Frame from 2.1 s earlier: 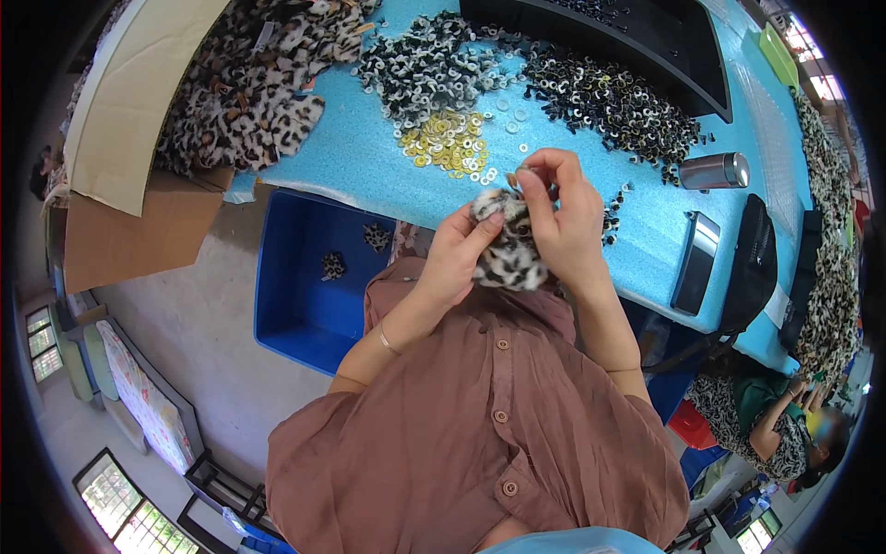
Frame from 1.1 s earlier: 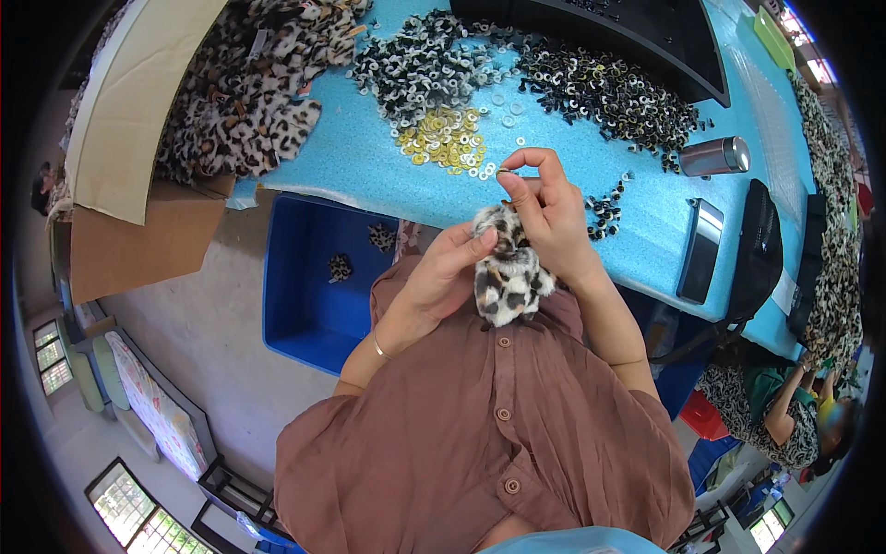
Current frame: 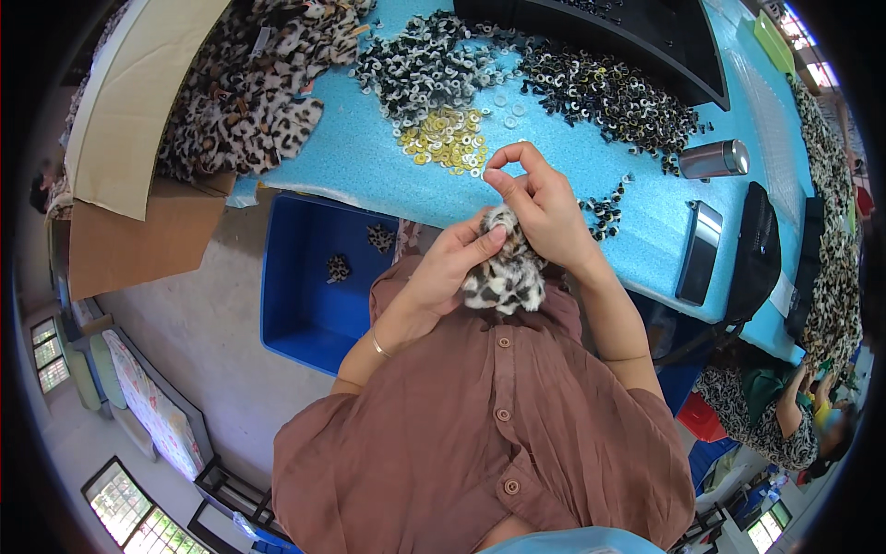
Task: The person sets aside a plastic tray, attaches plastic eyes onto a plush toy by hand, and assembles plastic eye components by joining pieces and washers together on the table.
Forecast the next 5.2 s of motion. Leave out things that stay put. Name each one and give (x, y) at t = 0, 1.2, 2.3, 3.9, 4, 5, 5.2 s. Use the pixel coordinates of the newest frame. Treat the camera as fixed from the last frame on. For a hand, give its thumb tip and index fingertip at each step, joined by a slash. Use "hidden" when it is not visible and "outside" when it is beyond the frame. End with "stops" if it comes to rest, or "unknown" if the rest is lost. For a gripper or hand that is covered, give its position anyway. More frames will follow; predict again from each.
leopard-print plush toy: (504, 266) (495, 256) (490, 240) (495, 265) (495, 266) (429, 272) (426, 271)
left hand: (503, 226)/(521, 225) (483, 256)/(492, 236) (477, 252)/(477, 244) (493, 260)/(465, 269) (494, 259)/(466, 267) (419, 288)/(408, 220) (417, 288)/(409, 216)
right hand: (492, 176)/(496, 168) (512, 259)/(518, 245) (516, 127)/(513, 114) (491, 266)/(493, 249) (490, 264)/(493, 249) (440, 209)/(431, 229) (456, 218)/(438, 206)

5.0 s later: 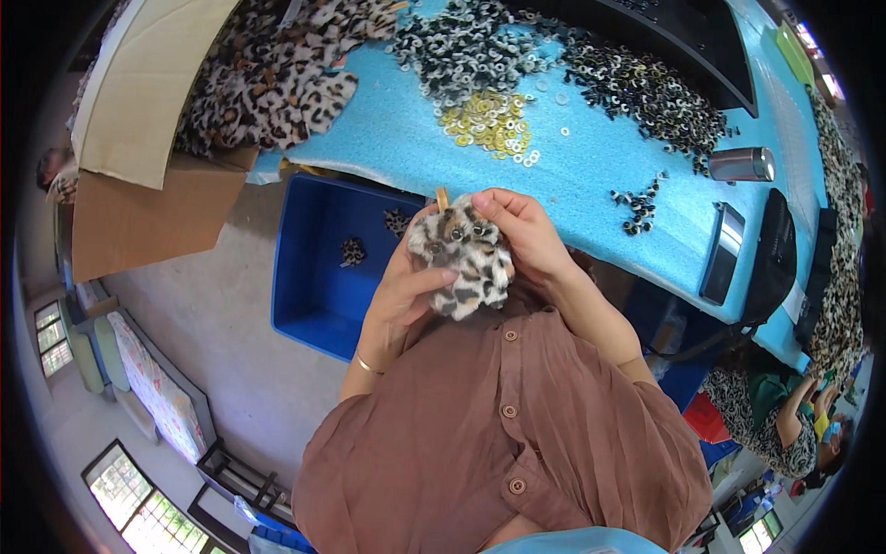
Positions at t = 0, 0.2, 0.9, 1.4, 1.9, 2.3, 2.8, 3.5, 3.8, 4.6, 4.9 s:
black plastic toy eye: hidden hidden (652, 176) (651, 178) (673, 195) (636, 191) (609, 193) hidden hidden hidden hidden
small white washer: hidden hidden hidden hidden (656, 145) (634, 169) (608, 188) hidden hidden hidden hidden
left hand: (454, 273)/(441, 204) (453, 273)/(442, 199) (368, 248)/(362, 229) (460, 141)/(463, 126) (645, 173)/(644, 167) (626, 169)/(627, 162) (596, 197)/(603, 184) (538, 79)/(541, 70) (528, 85)/(532, 74) (571, 112)/(577, 95) (570, 119)/(574, 103)
right hand: (479, 193)/(467, 213) (494, 203)/(475, 190) (667, 192)/(667, 181) (651, 194)/(650, 183) (670, 201)/(675, 192) (636, 199)/(645, 190) (606, 204)/(617, 186) (633, 129)/(627, 107) (622, 106)/(617, 90) (594, 122)/(591, 103) (592, 124)/(589, 111)

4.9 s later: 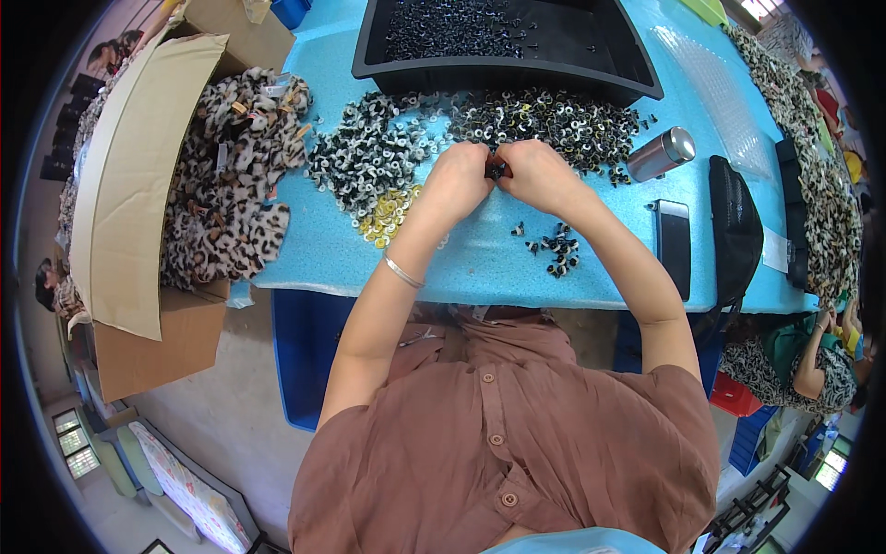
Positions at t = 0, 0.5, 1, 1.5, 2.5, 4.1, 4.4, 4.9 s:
left hand: (484, 182)/(484, 164) (495, 179)/(498, 169) (441, 47)/(443, 31) (488, 171)/(493, 154) (474, 141)/(483, 142) (445, 98)/(443, 88) (458, 102)/(451, 82) (469, 146)/(467, 139)
right hand: (505, 179)/(500, 166) (508, 188)/(509, 175) (498, 39)/(493, 15) (521, 181)/(520, 164) (535, 26)/(524, 21) (491, 116)/(487, 107) (510, 36)/(509, 22) (502, 179)/(497, 163)

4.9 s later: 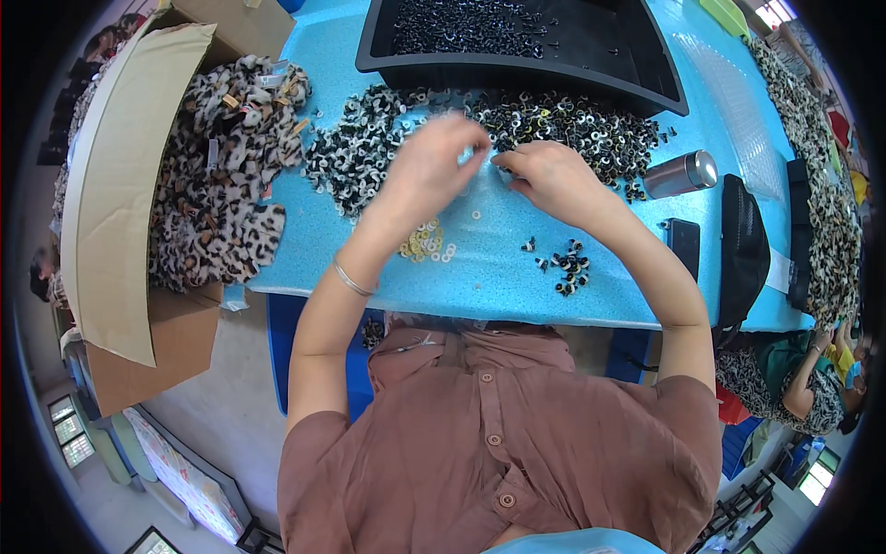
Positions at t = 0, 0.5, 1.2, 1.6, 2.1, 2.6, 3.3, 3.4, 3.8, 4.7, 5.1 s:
left hand: (480, 149)/(478, 141) (491, 138)/(495, 119) (500, 178)/(503, 163) (514, 188)/(510, 175) (496, 26)/(489, 5) (513, 176)/(517, 166) (510, 168)/(506, 155) (505, 166)/(502, 153) (509, 164)/(507, 152) (491, 42)/(484, 25) (468, 185)/(461, 169)
right hand: (512, 184)/(508, 166) (524, 161)/(520, 146) (570, 20)/(583, 11) (535, 187)/(536, 176) (590, 39)/(596, 26) (556, 178)/(556, 169) (550, 174)/(542, 165) (546, 175)/(536, 165) (543, 172)/(538, 165) (547, 159)/(539, 144) (545, 163)/(545, 158)

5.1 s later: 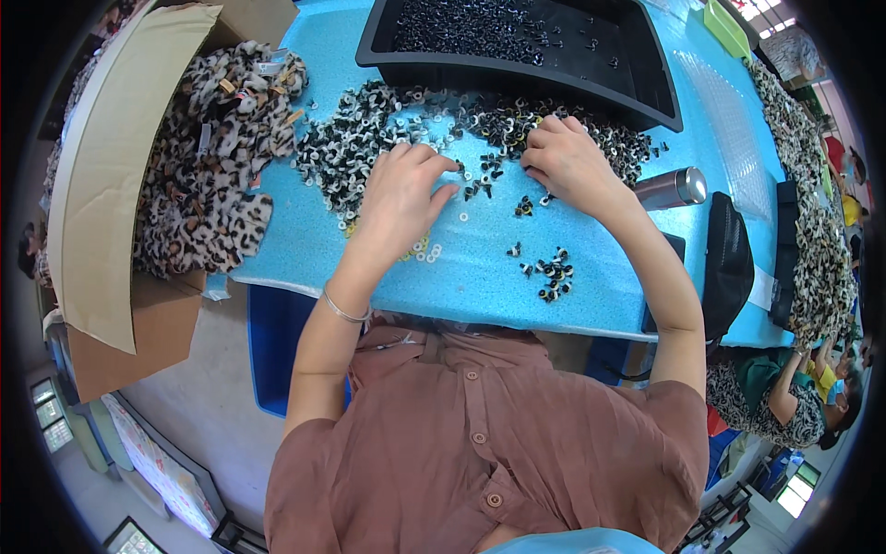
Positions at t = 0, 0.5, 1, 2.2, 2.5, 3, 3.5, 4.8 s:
black plastic toy eye: hidden hidden hidden hidden hidden (562, 165) (496, 280) (565, 238)
left hand: (455, 187)/(449, 170) (443, 156)/(437, 144) (449, 180)/(448, 166) (395, 180)/(396, 166) (384, 202)/(386, 190) (424, 185)/(413, 171) (448, 238)/(459, 243) (451, 250)/(450, 243)
right hand: (534, 169)/(534, 164) (514, 171)/(513, 162) (498, 188)/(497, 177) (492, 142)/(483, 132) (474, 162)/(471, 156) (568, 181)/(569, 163) (501, 293)/(503, 283) (572, 247)/(568, 231)

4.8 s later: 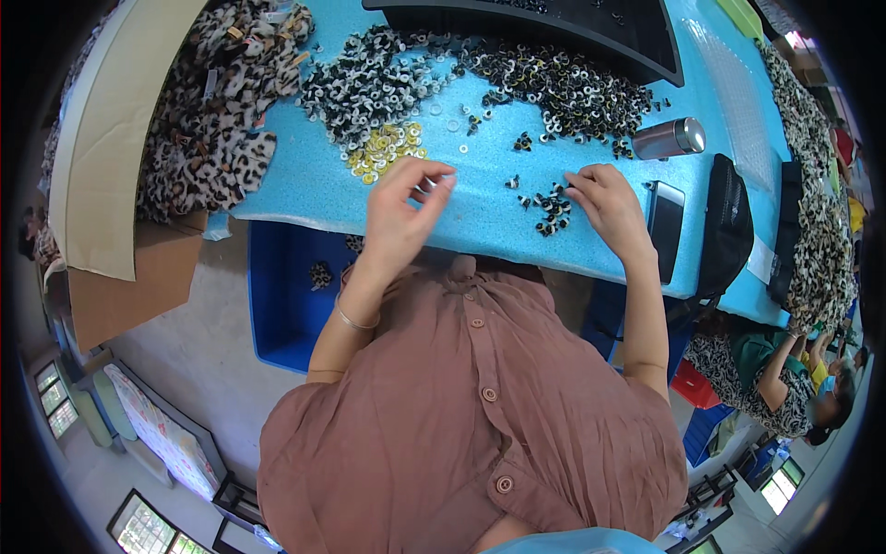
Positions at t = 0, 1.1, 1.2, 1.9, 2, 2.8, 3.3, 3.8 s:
black plastic toy eye: hidden hidden hidden (532, 171) (534, 166) (508, 163) (525, 184) hidden
small white washer: hidden hidden hidden hidden hidden (504, 140) (488, 152) hidden
left hand: (452, 182)/(452, 175) (443, 135)/(440, 126) (435, 126)/(432, 119) (445, 77)/(440, 70) (456, 77)/(449, 69) (495, 142)/(484, 135) (481, 154)/(470, 135) (479, 185)/(484, 176)
right hand: (573, 191)/(570, 175) (518, 196)/(518, 186) (518, 197)/(518, 186) (535, 177)/(538, 165) (538, 174)/(541, 161) (509, 169)/(518, 155) (522, 194)/(531, 180) (547, 159)/(545, 143)

